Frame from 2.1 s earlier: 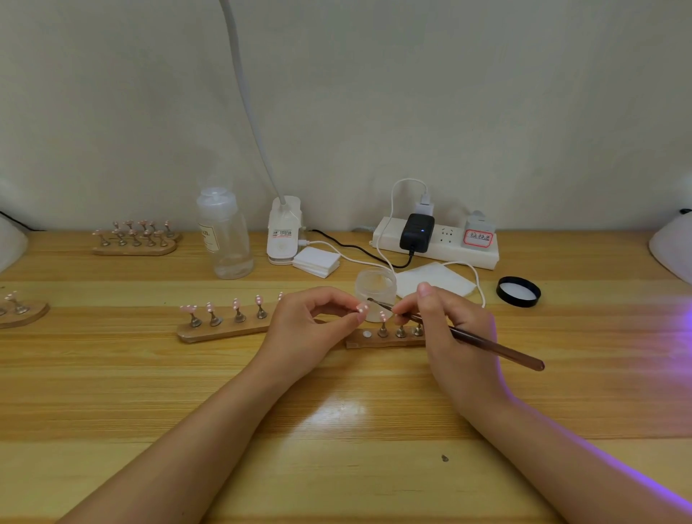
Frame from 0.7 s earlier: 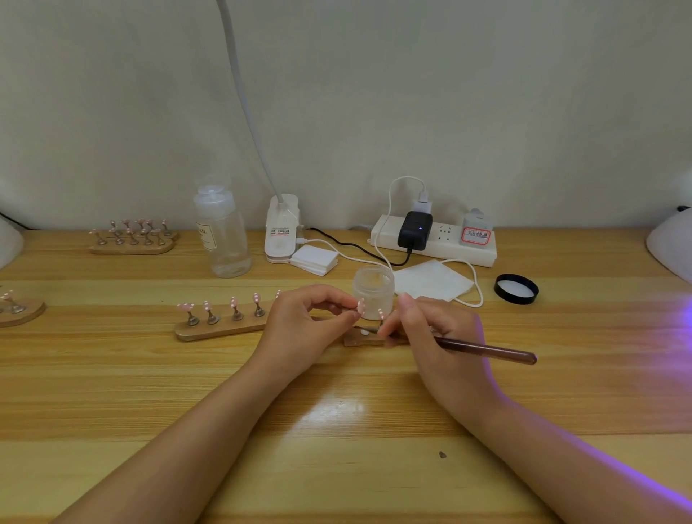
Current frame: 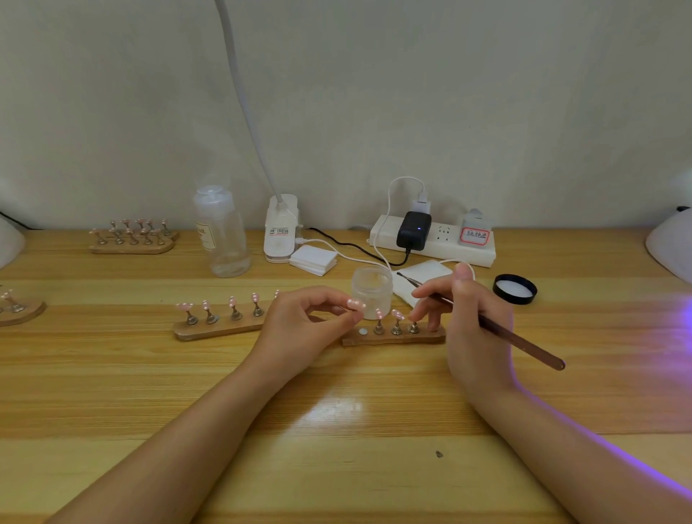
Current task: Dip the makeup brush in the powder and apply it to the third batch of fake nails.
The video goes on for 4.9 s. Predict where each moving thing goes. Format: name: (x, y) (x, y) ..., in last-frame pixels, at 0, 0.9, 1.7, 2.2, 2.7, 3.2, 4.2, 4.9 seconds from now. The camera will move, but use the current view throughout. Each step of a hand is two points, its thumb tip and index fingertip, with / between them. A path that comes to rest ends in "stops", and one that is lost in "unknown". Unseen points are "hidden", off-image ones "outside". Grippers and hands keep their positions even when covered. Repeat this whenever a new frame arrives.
brown-handled makeup brush: (481, 321) (476, 322) (478, 321) (477, 322) (476, 322) (477, 301) (420, 230) (470, 232)
pink fake nail on metal stand: (355, 307) (363, 320) (352, 328) stops
pink fake nail on metal stand: (378, 322) (378, 322) (378, 322) (373, 324) (376, 327) (361, 291) stops
left hand: (362, 314)/(364, 306) (369, 332)/(365, 298) (386, 336)/(379, 323) (381, 335)/(377, 331) (379, 331)/(384, 324) (366, 303)/(371, 289) stops
right hand: (456, 265)/(413, 297) (447, 269)/(408, 295) (447, 268)/(411, 295) (445, 267)/(408, 295) (437, 265)/(408, 294) (445, 253)/(406, 264) (394, 226)/(401, 248) (438, 210)/(441, 236)

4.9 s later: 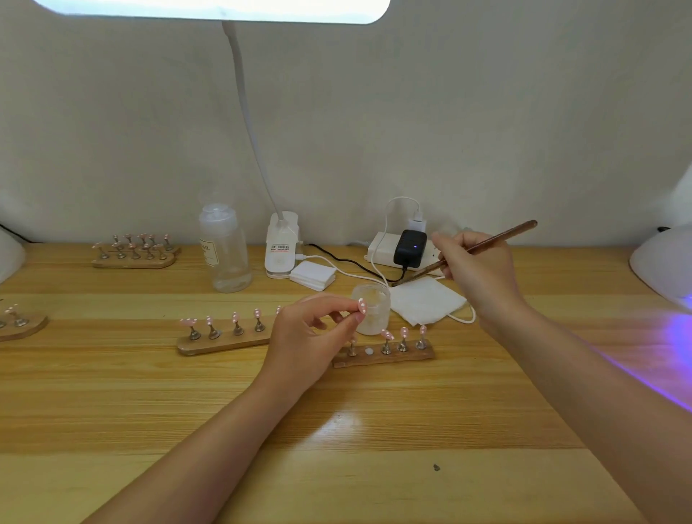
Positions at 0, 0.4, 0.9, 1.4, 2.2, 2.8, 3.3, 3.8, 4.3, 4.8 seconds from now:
brown-handled makeup brush: (464, 253) (457, 326) (439, 344) (448, 356) (450, 355) (441, 358) (432, 352) (439, 354) (437, 356) (428, 350)
right hand: (433, 231)/(437, 256) (402, 275)/(391, 295) (404, 295)/(375, 313) (418, 302)/(382, 325) (421, 301)/(385, 323) (409, 305)/(374, 330) (398, 303)/(373, 318) (400, 304)/(378, 319) (401, 307)/(374, 328) (395, 302)/(370, 320)

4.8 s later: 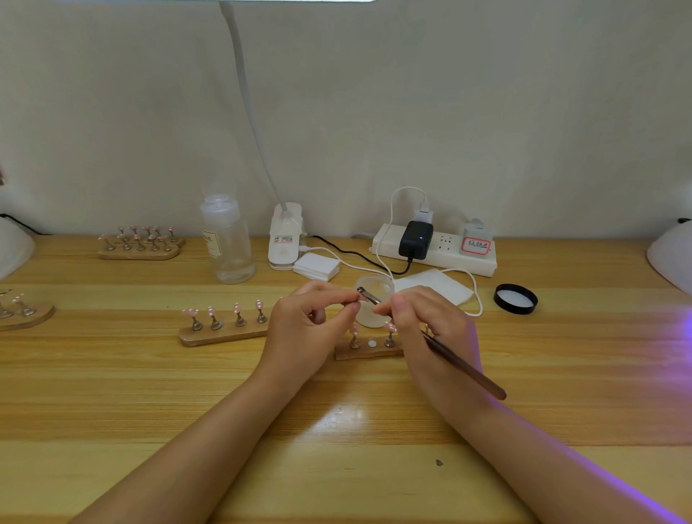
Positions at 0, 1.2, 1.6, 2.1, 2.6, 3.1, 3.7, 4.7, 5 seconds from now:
brown-handled makeup brush: (431, 342) (437, 343) (457, 345) (450, 345) (445, 345) (441, 341) (446, 340) (448, 339) (459, 341)
right hand: (398, 293)/(372, 311) (408, 292)/(377, 311) (427, 288)/(392, 319) (423, 290)/(388, 320) (416, 291)/(383, 317) (413, 289)/(378, 309) (418, 288)/(384, 308) (420, 286)/(380, 313) (437, 288)/(391, 316)

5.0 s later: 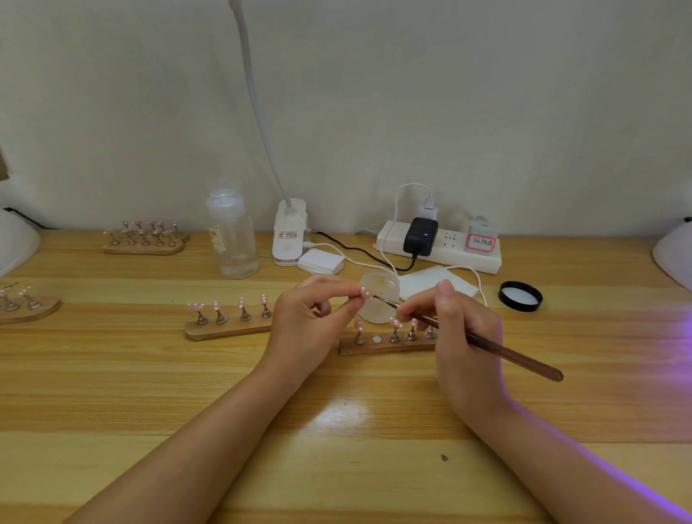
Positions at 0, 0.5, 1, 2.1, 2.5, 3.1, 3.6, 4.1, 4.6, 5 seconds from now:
brown-handled makeup brush: (466, 336) (450, 337) (450, 336) (461, 337) (444, 336) (448, 335) (450, 336) (463, 338) (456, 338) (484, 325)
right hand: (444, 283)/(397, 311) (424, 285)/(386, 309) (425, 284)/(386, 306) (436, 284)/(392, 309) (414, 286)/(380, 308) (420, 283)/(383, 307) (423, 284)/(387, 305) (436, 283)/(397, 312) (426, 285)/(388, 314) (456, 271)/(418, 300)

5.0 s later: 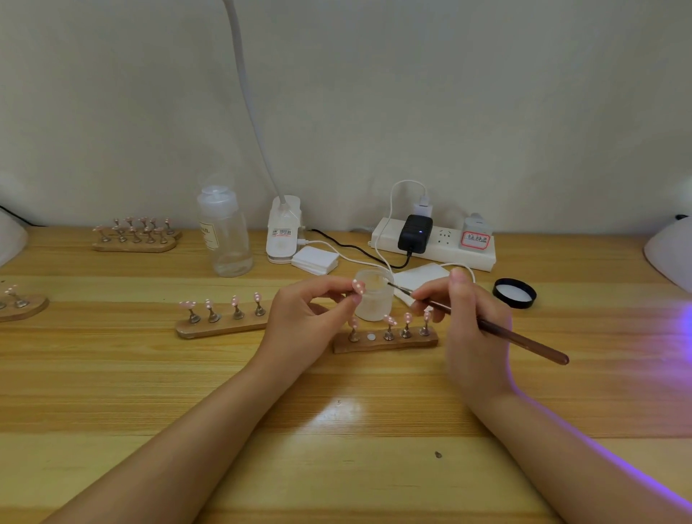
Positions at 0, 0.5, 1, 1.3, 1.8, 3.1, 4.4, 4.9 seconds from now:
brown-handled makeup brush: (478, 322) (496, 308) (495, 307) (492, 309) (488, 310) (483, 311) (480, 310) (482, 305)
pink fake nail on metal stand: (357, 287) (374, 310) (375, 320) (376, 322) (363, 328) stops
pink fake nail on metal stand: (389, 327) (389, 327) (389, 327) (389, 327) (389, 327) (379, 327) (363, 294) (348, 285)
left hand: (359, 294)/(370, 285) (381, 315)/(383, 312) (383, 331)/(382, 323) (386, 333)/(383, 325) (392, 343)/(383, 324) (391, 339)/(381, 322) (367, 295)/(369, 289) (357, 293)/(358, 276)
right hand: (450, 268)/(413, 297) (479, 261)/(436, 278) (476, 263)/(435, 281) (472, 264)/(431, 284) (468, 264)/(429, 286) (460, 264)/(423, 289) (455, 264)/(420, 288) (438, 259)/(420, 281)

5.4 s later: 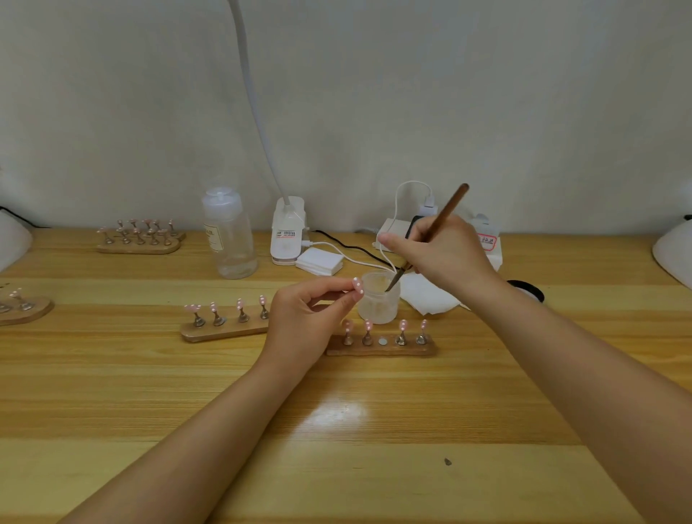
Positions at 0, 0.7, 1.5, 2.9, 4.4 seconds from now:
brown-handled makeup brush: (428, 238) (425, 237) (481, 236) (453, 312) (446, 308)
right hand: (378, 229)/(409, 256) (394, 236)/(409, 254) (441, 206)/(439, 236) (416, 261)/(381, 294) (409, 257)/(372, 293)

